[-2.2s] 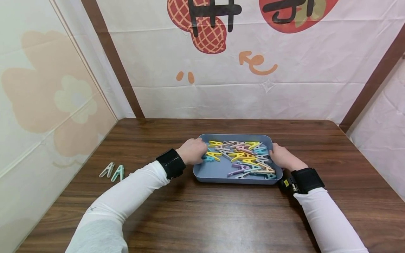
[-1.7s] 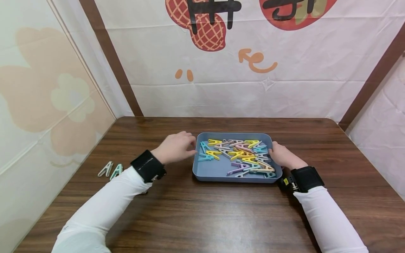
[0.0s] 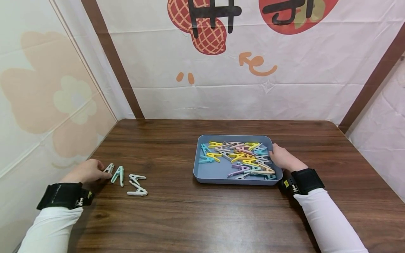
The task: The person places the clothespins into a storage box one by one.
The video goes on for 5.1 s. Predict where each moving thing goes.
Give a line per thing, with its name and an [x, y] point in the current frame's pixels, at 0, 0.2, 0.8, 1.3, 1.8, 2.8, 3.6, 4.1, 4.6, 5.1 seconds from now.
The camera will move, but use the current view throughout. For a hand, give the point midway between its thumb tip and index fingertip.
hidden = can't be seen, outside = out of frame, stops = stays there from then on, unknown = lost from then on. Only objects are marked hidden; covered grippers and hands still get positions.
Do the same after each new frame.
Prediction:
white clothespin: [109, 169] [109, 168] [110, 168] [111, 167] [142, 149] [211, 165] [209, 166] stops
left hand: [98, 174] [100, 174] [101, 174] [100, 172] [133, 153] [199, 167] [197, 169] [197, 166] [162, 147] [118, 159]

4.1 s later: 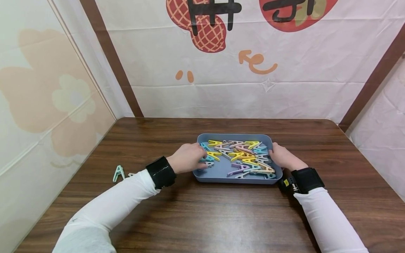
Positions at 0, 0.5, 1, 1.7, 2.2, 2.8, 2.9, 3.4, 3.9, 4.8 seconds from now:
mint green clothespin: [119, 173] [119, 173] [119, 173] [119, 173] [119, 172] [143, 141] [152, 140] [198, 147] [210, 165] [212, 172]
left hand: [196, 165] [161, 146] [117, 158] [109, 177] [109, 178] [131, 146] [140, 144] [184, 151] [197, 168] [200, 173]

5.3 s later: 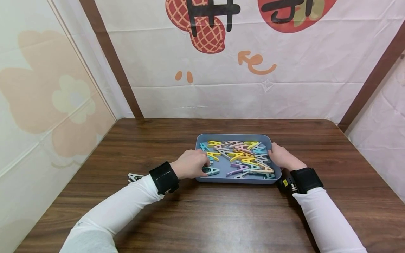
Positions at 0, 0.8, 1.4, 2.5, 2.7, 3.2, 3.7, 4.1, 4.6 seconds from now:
white clothespin: [134, 176] [134, 176] [134, 176] [138, 176] [139, 173] [142, 172] [149, 165] [168, 151] [191, 147]
left hand: [199, 172] [148, 154] [134, 175] [139, 170] [138, 174] [139, 174] [145, 165] [164, 153] [188, 148]

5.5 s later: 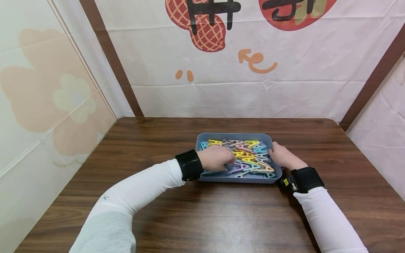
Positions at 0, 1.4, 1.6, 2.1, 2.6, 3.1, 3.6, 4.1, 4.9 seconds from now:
white clothespin: [139, 189] [139, 189] [139, 189] [139, 189] [138, 188] [136, 187] [138, 184] [157, 165] [210, 161]
left hand: [221, 166] [177, 147] [161, 154] [142, 184] [133, 188] [127, 190] [128, 188] [147, 169] [198, 163]

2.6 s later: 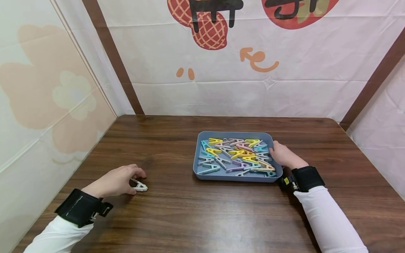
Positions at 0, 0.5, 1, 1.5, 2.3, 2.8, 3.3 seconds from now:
white clothespin: [139, 186] [137, 185] [139, 182] [158, 163] [211, 159] [222, 169] [230, 172]
left hand: [133, 186] [127, 188] [128, 186] [148, 168] [199, 162] [212, 170] [216, 172]

